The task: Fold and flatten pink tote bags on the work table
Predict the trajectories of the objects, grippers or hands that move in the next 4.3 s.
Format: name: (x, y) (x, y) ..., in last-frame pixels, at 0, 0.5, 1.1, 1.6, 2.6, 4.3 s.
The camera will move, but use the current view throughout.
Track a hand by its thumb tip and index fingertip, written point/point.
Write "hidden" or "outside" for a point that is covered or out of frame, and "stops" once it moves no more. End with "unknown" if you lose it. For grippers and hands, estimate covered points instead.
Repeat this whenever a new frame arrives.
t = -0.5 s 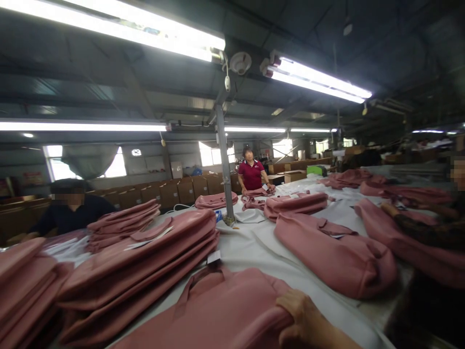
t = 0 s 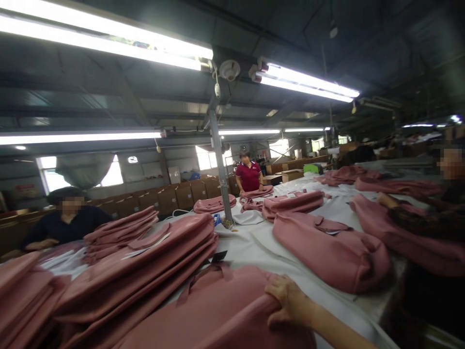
pink tote bag: (214, 315) outside (220, 346) (225, 345) outside outside
right hand: (267, 331)/(266, 297) (265, 334)/(266, 310) (274, 316)/(275, 321) (270, 317)/(271, 314) (305, 327)/(274, 280) (314, 347)/outside

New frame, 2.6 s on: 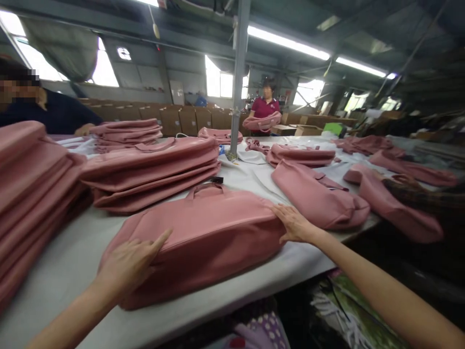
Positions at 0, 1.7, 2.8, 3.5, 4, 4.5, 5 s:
pink tote bag: (200, 240) (200, 242) (201, 238) (201, 244) (208, 242) (226, 232) (229, 233)
right hand: (282, 239)/(269, 207) (284, 250)/(293, 258) (291, 241)/(286, 245) (290, 262)/(278, 248) (289, 262)/(280, 249) (260, 229)/(258, 218) (250, 235)/(250, 219)

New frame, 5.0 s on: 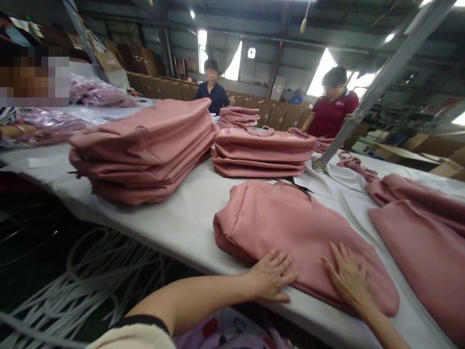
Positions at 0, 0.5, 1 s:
left hand: (291, 305)/(298, 275) (256, 287)/(258, 281) (223, 220)/(220, 222)
right hand: (325, 260)/(329, 244) (255, 251)/(254, 227) (248, 256)/(243, 237)

